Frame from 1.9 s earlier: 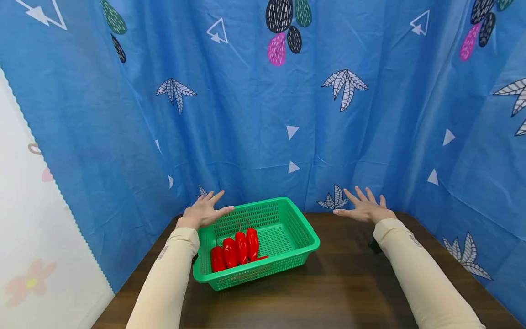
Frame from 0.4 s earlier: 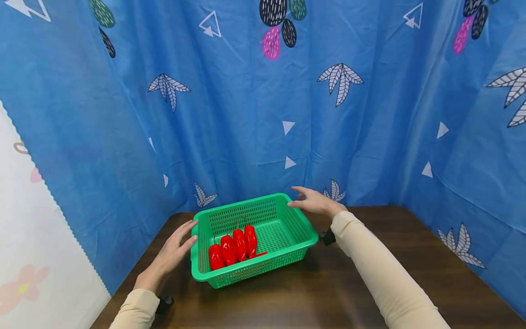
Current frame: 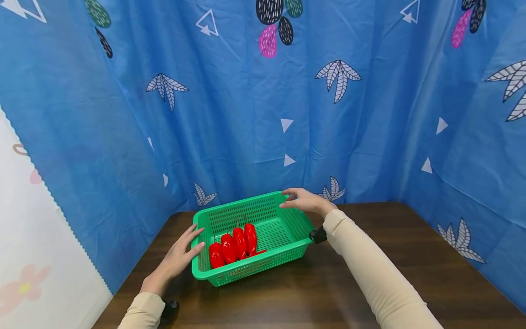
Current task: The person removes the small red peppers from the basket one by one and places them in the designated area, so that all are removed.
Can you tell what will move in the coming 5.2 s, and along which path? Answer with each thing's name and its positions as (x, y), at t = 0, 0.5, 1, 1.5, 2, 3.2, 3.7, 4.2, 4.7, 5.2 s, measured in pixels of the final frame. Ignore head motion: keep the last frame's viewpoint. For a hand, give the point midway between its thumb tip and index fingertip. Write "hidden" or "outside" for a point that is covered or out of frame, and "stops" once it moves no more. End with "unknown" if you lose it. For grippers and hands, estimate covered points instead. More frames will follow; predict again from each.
red pepper: (251, 239) (251, 239) (251, 239) (251, 239) (251, 239) (254, 251) (256, 251) (256, 250) (257, 247) (251, 237)
left hand: (201, 238) (202, 243) (202, 248) (201, 250) (201, 253) unknown
right hand: (280, 201) (274, 212) (265, 217) (259, 225) (252, 234) (248, 245) (248, 245) (247, 245) (248, 242) (240, 233)

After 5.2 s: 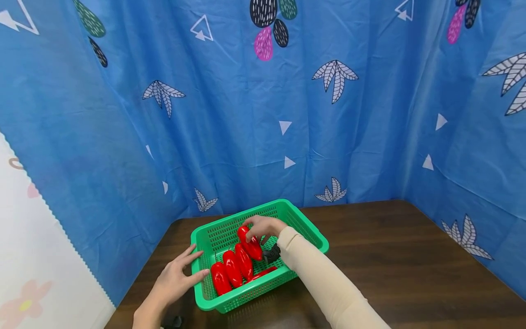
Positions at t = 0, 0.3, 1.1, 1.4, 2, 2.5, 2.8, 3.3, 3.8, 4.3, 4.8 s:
red pepper: (250, 242) (249, 237) (244, 232) (250, 231) (268, 237) (282, 233) (297, 228) (312, 226) (328, 224) (339, 223) (342, 229)
right hand: (242, 237) (241, 230) (237, 222) (244, 220) (263, 223) (278, 219) (295, 213) (309, 212) (328, 210) (340, 211) (345, 219)

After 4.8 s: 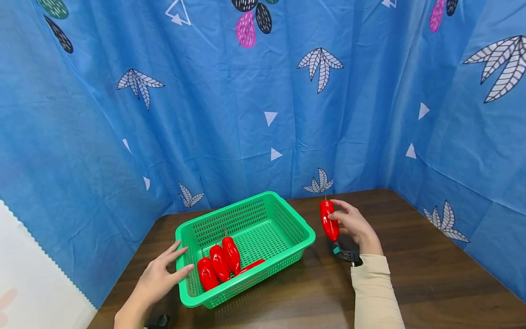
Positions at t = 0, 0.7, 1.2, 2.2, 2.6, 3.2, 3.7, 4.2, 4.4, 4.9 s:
red pepper: (329, 220) (329, 227) (328, 232) stops
right hand: (331, 210) (331, 219) (330, 223) (329, 227) (330, 226) (330, 226) (330, 226) (333, 216) (330, 212) (305, 203)

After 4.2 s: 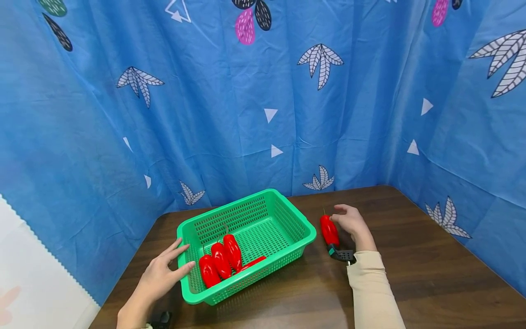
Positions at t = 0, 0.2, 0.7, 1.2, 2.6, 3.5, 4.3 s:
right hand: (334, 214) (331, 210) (305, 200) (267, 201) (235, 229) (232, 236) (231, 242)

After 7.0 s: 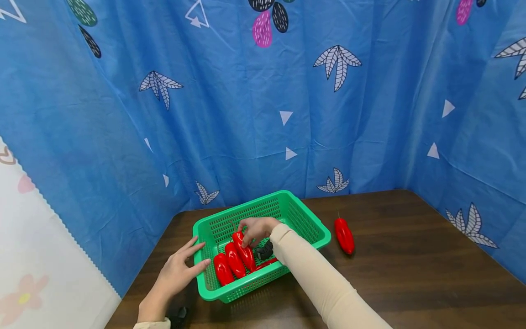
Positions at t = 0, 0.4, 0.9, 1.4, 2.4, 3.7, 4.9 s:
red pepper: (244, 251) (242, 248) (239, 242) (235, 235) (237, 226) (255, 229) (262, 230)
right hand: (238, 243) (237, 239) (234, 233) (231, 225) (233, 215) (252, 214) (261, 214)

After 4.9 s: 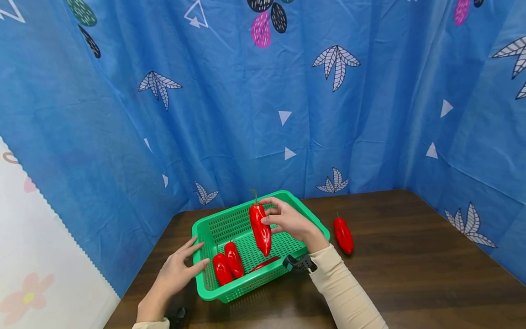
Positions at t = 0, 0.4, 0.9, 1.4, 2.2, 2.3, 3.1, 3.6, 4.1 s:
red pepper: (261, 229) (266, 230) (277, 227) (297, 219) (317, 212) (320, 211) (337, 210) (341, 213) (346, 214)
right hand: (259, 213) (265, 213) (275, 211) (296, 203) (318, 196) (321, 196) (339, 194) (342, 198) (347, 199)

